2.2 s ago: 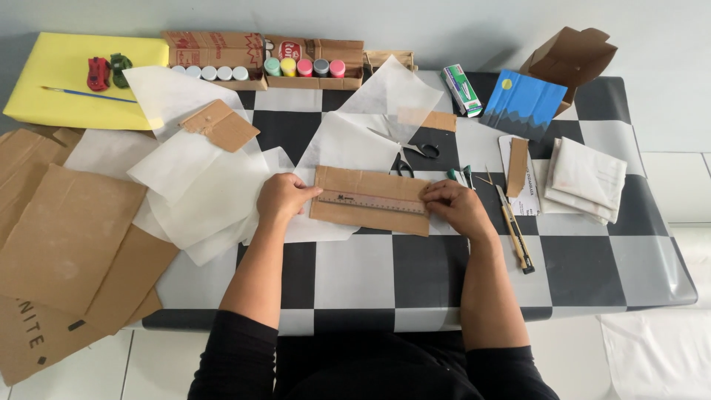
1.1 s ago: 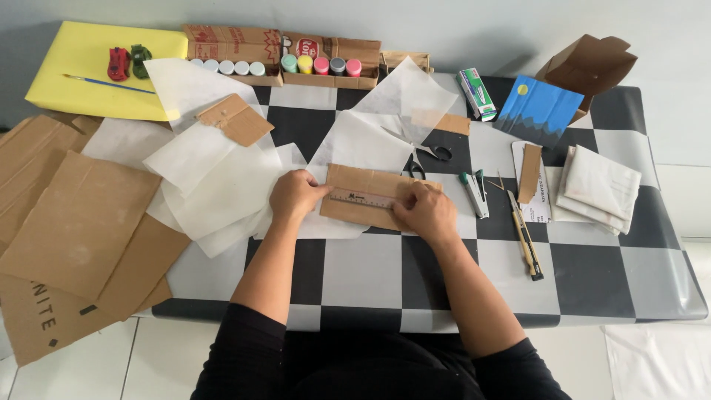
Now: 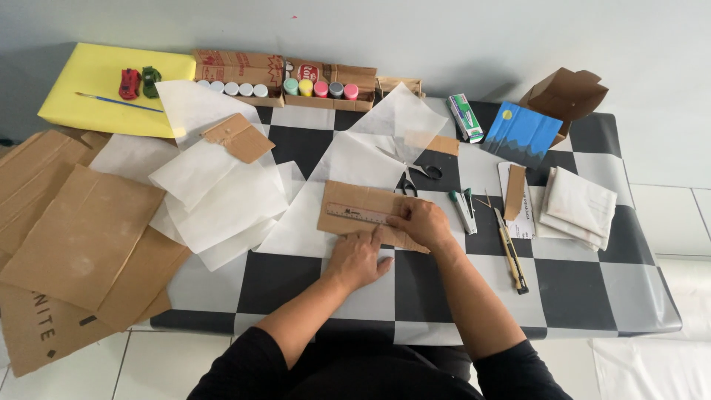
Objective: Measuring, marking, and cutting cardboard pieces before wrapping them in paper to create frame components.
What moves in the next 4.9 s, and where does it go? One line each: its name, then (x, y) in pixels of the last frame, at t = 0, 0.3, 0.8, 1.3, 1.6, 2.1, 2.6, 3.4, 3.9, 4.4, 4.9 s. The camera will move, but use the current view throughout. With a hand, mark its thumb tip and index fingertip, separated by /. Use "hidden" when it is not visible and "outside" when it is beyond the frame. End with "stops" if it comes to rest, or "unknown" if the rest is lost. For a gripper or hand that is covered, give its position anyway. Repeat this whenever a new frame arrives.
clear plastic ruler: (377, 218) (378, 217) (378, 217) (387, 200) (383, 222) (381, 227) (380, 226) (375, 228) stops
yellow utility knife: (511, 252) (511, 252) (511, 252) (511, 252) (511, 252) (511, 252) (511, 252) (511, 252) (511, 252) (509, 245) (442, 248)
left hand: (390, 261)/(379, 229) (390, 260)/(379, 227) (388, 259)/(379, 229) (387, 259)/(378, 229) (375, 254)/(377, 229) (377, 239)/(379, 204) (392, 256)/(385, 200) (380, 259)/(378, 198) (380, 259)/(376, 197) (378, 252)/(376, 228) (377, 250)/(375, 227)
right hand: (389, 222)/(404, 219) (396, 231)/(400, 216) (397, 229)/(399, 215) (395, 227)/(404, 213) (389, 237)/(392, 217) (392, 249)/(394, 228) (395, 244)/(393, 229) (397, 245)/(392, 227) (401, 248)/(395, 226) (498, 248)/(506, 237) (432, 235)/(434, 221)

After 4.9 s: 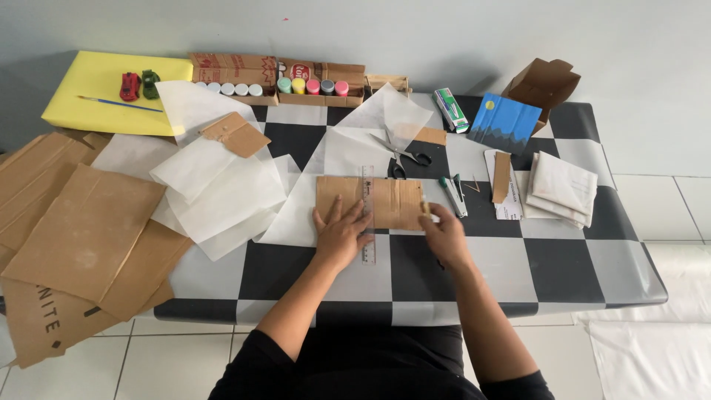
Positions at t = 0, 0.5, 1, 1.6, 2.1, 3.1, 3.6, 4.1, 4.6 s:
large rectangular cardboard piece: (370, 203) (368, 193) (364, 179) stops
clear plastic ruler: (368, 214) (369, 205) (367, 190) stops
yellow utility knife: (433, 229) (404, 213) (401, 194) (400, 194) (394, 183) (373, 191) (382, 225) (388, 221) (374, 189)
left hand: (372, 237)/(370, 216) (372, 227)/(370, 208) (369, 209)/(367, 193) (374, 209)/(369, 177) (372, 209)/(366, 177) (374, 212)/(366, 179) (374, 209)/(366, 176) (370, 208)/(366, 176) (369, 211)/(367, 178)
right hand: (424, 220)/(425, 208) (391, 214)/(397, 200) (390, 199)/(396, 185) (391, 201)/(396, 184) (393, 187)/(393, 173) (375, 187)/(371, 183) (379, 219)/(376, 204) (386, 214)/(386, 196) (369, 182)/(368, 171)

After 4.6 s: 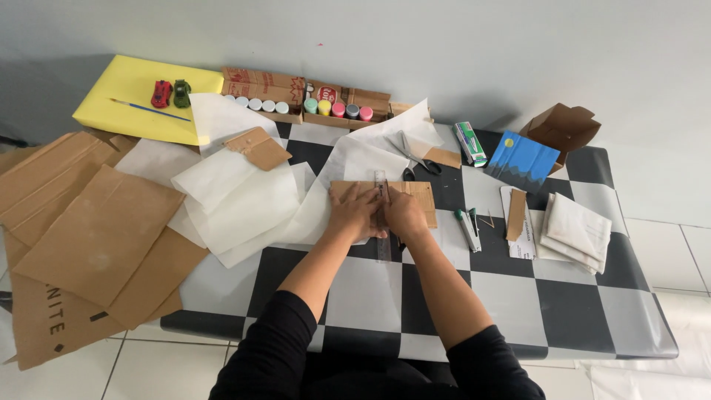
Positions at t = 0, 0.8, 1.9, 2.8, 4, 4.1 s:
large rectangular cardboard piece: (382, 204) (382, 204) (382, 204) (382, 204) (322, 146) (340, 153)
clear plastic ruler: (382, 216) (382, 214) (383, 215) (383, 214) (451, 210) (451, 210)
yellow utility knife: (393, 213) (398, 254) (395, 214) (407, 271) (515, 253) (515, 253)
left hand: (385, 235)/(385, 201) (382, 229)/(385, 199) (385, 235)/(385, 201) (388, 231)/(384, 199) (278, 163)/(272, 155) (290, 166)/(284, 157)
right hand: (386, 204)/(386, 194) (393, 248)/(393, 230) (387, 203)/(386, 198) (401, 258)/(399, 241) (444, 227)/(448, 208) (432, 216)/(440, 198)

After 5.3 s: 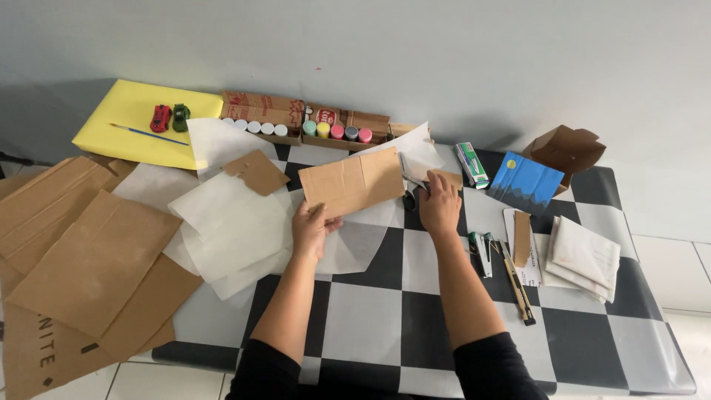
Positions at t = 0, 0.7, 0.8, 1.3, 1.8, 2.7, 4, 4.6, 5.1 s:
large rectangular cardboard piece: (352, 183) (347, 170) (345, 165) (362, 170) (376, 175) (384, 189) (385, 195) stops
black-handled scissors: (413, 182) (429, 180) (447, 182) (389, 231) (395, 224) (399, 228) (402, 233) stops
left hand: (325, 203)/(318, 195) (314, 196)/(309, 192) (311, 194)/(308, 189) (327, 196)/(322, 189) (334, 200)/(330, 191) (343, 212)/(341, 202) (337, 206)/(336, 203) (340, 205)/(339, 202) (346, 207)/(344, 206)
right hand: (421, 190)/(428, 173) (431, 198)/(436, 183) (436, 192)/(451, 175) (386, 248)/(383, 232) (390, 241)/(385, 226) (386, 251)/(390, 233) (390, 259)/(396, 241) stops

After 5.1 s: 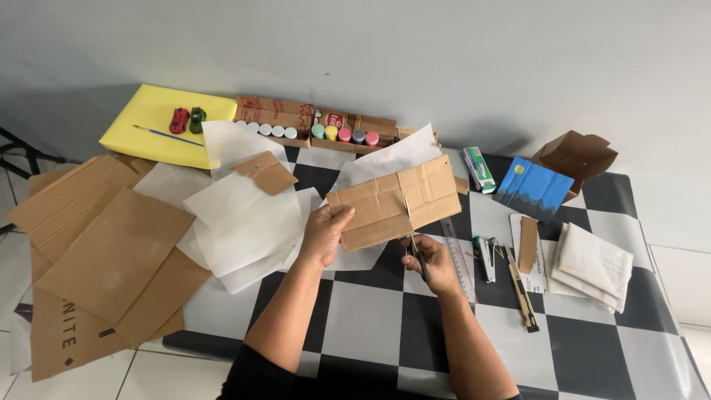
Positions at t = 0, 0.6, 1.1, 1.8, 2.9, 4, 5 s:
large rectangular cardboard piece: (394, 203) (378, 221) (379, 222) (381, 224) (382, 232) (350, 228) (321, 215)
small cardboard offcut: hidden hidden hidden hidden (430, 201) (430, 201) (492, 224)
black-handled scissors: (413, 237) (421, 243) (421, 241) (423, 241) (423, 238) (487, 234) (488, 245)
large translucent white paper sheet: (364, 206) (364, 206) (364, 206) (364, 206) (364, 206) (364, 206) (344, 257)
left hand: (355, 209)/(353, 208) (356, 220)/(355, 219) (361, 219)/(362, 213) (362, 220)/(363, 214) (360, 228)/(361, 224) (363, 255)/(344, 225) (326, 236)/(325, 221)
right hand: (400, 260)/(404, 246) (402, 257)/(409, 246) (402, 255)/(410, 243) (404, 255)/(414, 243) (407, 255)/(419, 241) (482, 242)/(489, 229) (482, 262)/(480, 222)

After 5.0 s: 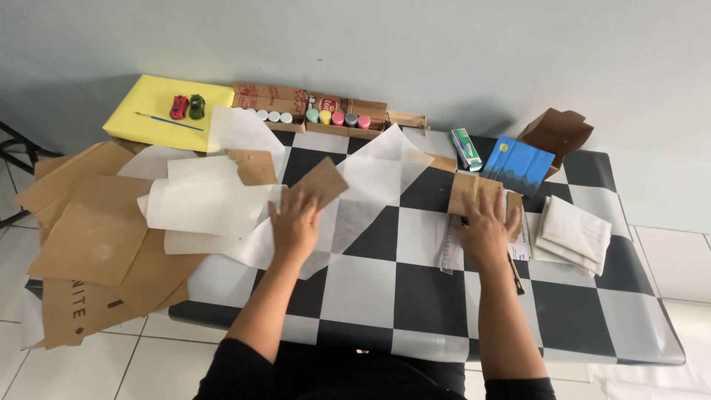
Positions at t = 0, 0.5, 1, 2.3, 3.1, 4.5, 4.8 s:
large rectangular cardboard piece: (314, 189) (331, 228) (350, 221) (367, 194) (370, 228) stops
large translucent white paper sheet: (333, 203) (325, 224) (320, 224) (305, 210) (309, 227) (306, 233) (308, 234)
left hand: (319, 209)/(318, 195) (315, 251)/(310, 220) (323, 242)/(308, 210) (361, 212)/(362, 189) (365, 243)/(366, 217) (362, 250)/(364, 223) (365, 252)/(368, 225)
right hand: (466, 231)/(464, 195) (359, 262)/(361, 241) (354, 242)/(351, 223) (410, 212)/(405, 197) (409, 237)/(408, 218) (391, 247)/(400, 221) (395, 260)/(405, 219)

